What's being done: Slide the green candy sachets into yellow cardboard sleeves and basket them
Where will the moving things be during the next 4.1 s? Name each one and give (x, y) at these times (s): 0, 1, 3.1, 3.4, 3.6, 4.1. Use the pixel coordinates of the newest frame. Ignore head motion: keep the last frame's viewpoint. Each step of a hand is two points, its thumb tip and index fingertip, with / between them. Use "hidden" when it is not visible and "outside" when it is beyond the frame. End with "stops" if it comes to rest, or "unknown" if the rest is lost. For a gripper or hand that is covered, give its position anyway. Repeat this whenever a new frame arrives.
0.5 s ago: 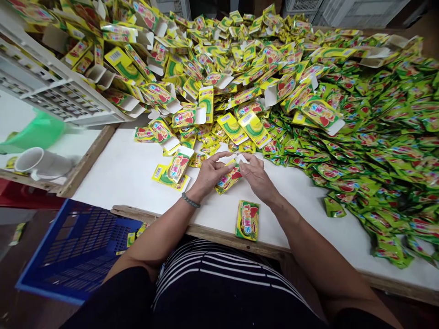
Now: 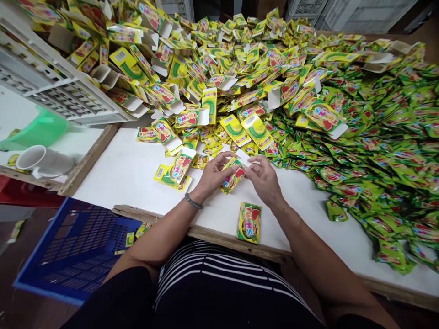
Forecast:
yellow cardboard candy sleeve: (233, 175) (231, 180) (223, 217) stops
yellow cardboard candy sleeve: (257, 131) (257, 131) (257, 131) (259, 142) (270, 141) (259, 176)
green candy sachet with small yellow packet: hidden hidden (266, 163) (284, 157) (295, 151) (266, 164)
left hand: (241, 168)/(236, 158) (240, 168)/(234, 161) (238, 165)/(248, 154) (245, 146)/(261, 139) (265, 136)/(260, 132) (255, 168)/(244, 167)
right hand: (242, 167)/(240, 164) (241, 174)/(236, 170) (261, 162)/(263, 160) (281, 152)/(288, 158) (296, 146)/(307, 140) (263, 161)/(262, 156)

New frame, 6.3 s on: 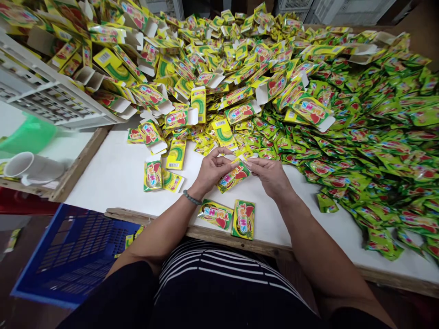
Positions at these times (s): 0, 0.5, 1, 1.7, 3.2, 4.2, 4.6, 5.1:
yellow cardboard candy sleeve: (233, 175) (228, 175) (228, 212) stops
yellow cardboard candy sleeve: (153, 175) (153, 175) (153, 175) (153, 175) (164, 163) (229, 172) (224, 174) (223, 174)
green candy sachet with small yellow packet: hidden hidden (263, 157) (240, 170) (242, 166) (249, 157) (242, 161) hidden
left hand: (242, 164)/(231, 155) (236, 161)/(227, 154) (237, 169)/(245, 160) (239, 168)/(232, 167) (182, 173)/(160, 149) (240, 180)/(237, 164) (237, 176)/(232, 163) (234, 169)/(227, 156)
right hand: (243, 163)/(241, 161) (237, 167)/(229, 161) (257, 159)/(260, 147) (242, 165)/(244, 159) (241, 166)/(245, 164) (242, 160)/(248, 159) (242, 157)/(240, 166) (233, 165)/(234, 163)

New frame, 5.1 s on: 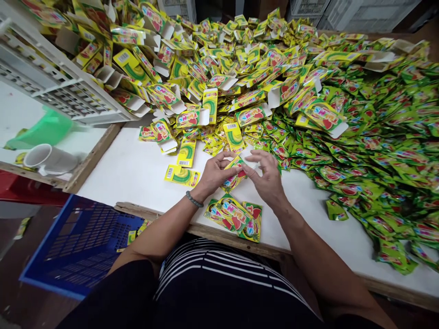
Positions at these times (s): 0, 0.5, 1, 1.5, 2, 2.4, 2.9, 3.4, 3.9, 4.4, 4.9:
yellow cardboard candy sleeve: (234, 174) (232, 174) (236, 177) (236, 178) (226, 178) (228, 184) stops
yellow cardboard candy sleeve: (182, 175) (182, 175) (182, 175) (182, 175) (182, 175) (182, 175) (193, 163) (238, 171) (238, 173) (240, 176) (239, 178)
green candy sachet with small yellow packet: hidden hidden hidden hidden hidden hidden (270, 167) (273, 167) (271, 157) (263, 169) (260, 167)
left hand: (244, 169)/(237, 157) (243, 167)/(235, 156) (246, 171)/(237, 158) (246, 171)/(241, 162) (239, 165)/(236, 156) (224, 184)/(227, 173) (196, 168)/(195, 158) (249, 167)/(243, 163) (247, 166)/(242, 163) (251, 171)/(248, 165) (251, 179)/(249, 171)
right hand: (243, 166)/(243, 164) (242, 166)/(240, 157) (245, 165)/(246, 166) (247, 167)/(247, 169) (241, 173)/(236, 167) (255, 165)/(249, 166) (243, 172)/(238, 164) (273, 166)/(274, 165) (267, 155)/(268, 155) (255, 171)/(259, 169) (252, 173)/(254, 156)

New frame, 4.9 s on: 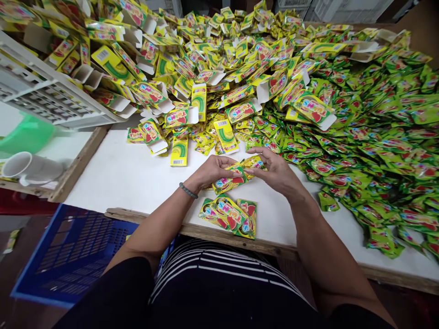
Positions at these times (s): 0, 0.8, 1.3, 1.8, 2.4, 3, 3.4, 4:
yellow cardboard candy sleeve: (230, 177) (232, 172) (230, 165) (228, 172) (231, 174) (210, 181) (207, 199) (207, 199)
left hand: (243, 178)/(241, 169) (246, 172)/(243, 161) (239, 154)/(232, 147) (240, 159)/(228, 151) (241, 162)/(232, 153) (225, 173)/(226, 169) (216, 155)/(216, 155) (217, 148)/(218, 146)
right hand: (244, 171)/(245, 154) (247, 160)/(255, 146) (250, 156)/(250, 151) (241, 160)/(237, 157) (243, 164)/(239, 163) (240, 158)/(234, 153) (252, 154)/(249, 147) (252, 150)/(254, 151)

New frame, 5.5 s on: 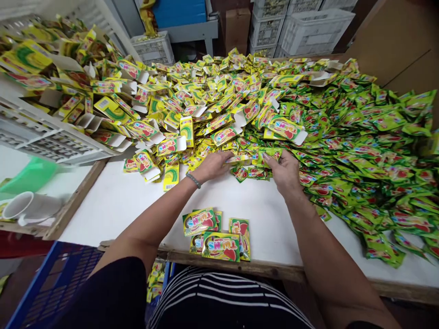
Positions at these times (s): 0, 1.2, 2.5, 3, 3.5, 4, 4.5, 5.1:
yellow cardboard candy sleeve: (238, 158) (223, 189) (219, 192) (218, 182) (216, 186) (220, 188) stops
green candy sachet with small yellow packet: (266, 158) (240, 173) hidden hidden hidden hidden hidden hidden
left hand: (230, 168)/(233, 163) (231, 189)/(231, 180) (231, 186)/(229, 178) unknown
right hand: (262, 155)/(265, 156) (239, 171)/(242, 175) (228, 177)/(229, 190) (228, 175)/(230, 170) (226, 178)/(225, 171) (224, 180)/(224, 175) (231, 181)/(227, 179) (229, 178)/(226, 183)

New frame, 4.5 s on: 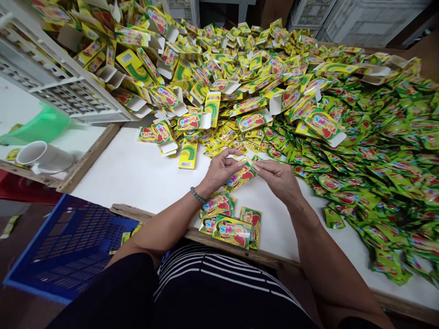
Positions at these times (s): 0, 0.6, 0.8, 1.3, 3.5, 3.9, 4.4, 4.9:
yellow cardboard candy sleeve: (241, 175) (241, 175) (243, 177) (243, 178) (246, 209) stops
yellow cardboard candy sleeve: (188, 154) (188, 154) (188, 154) (188, 154) (187, 147) (217, 162) (242, 170) (243, 171)
left hand: (250, 162)/(241, 156) (252, 166)/(246, 158) (252, 169)/(252, 163) (253, 171)/(254, 165) (202, 154)/(185, 144) (221, 167)/(219, 162) (248, 168)/(243, 169) (254, 178)/(250, 171)
right hand: (253, 167)/(249, 164) (254, 164)/(247, 168) (254, 167)/(252, 165) (255, 169)/(250, 167) (253, 164)/(256, 158) (256, 160)/(262, 155) (261, 157)/(265, 157) (256, 156)/(260, 157)

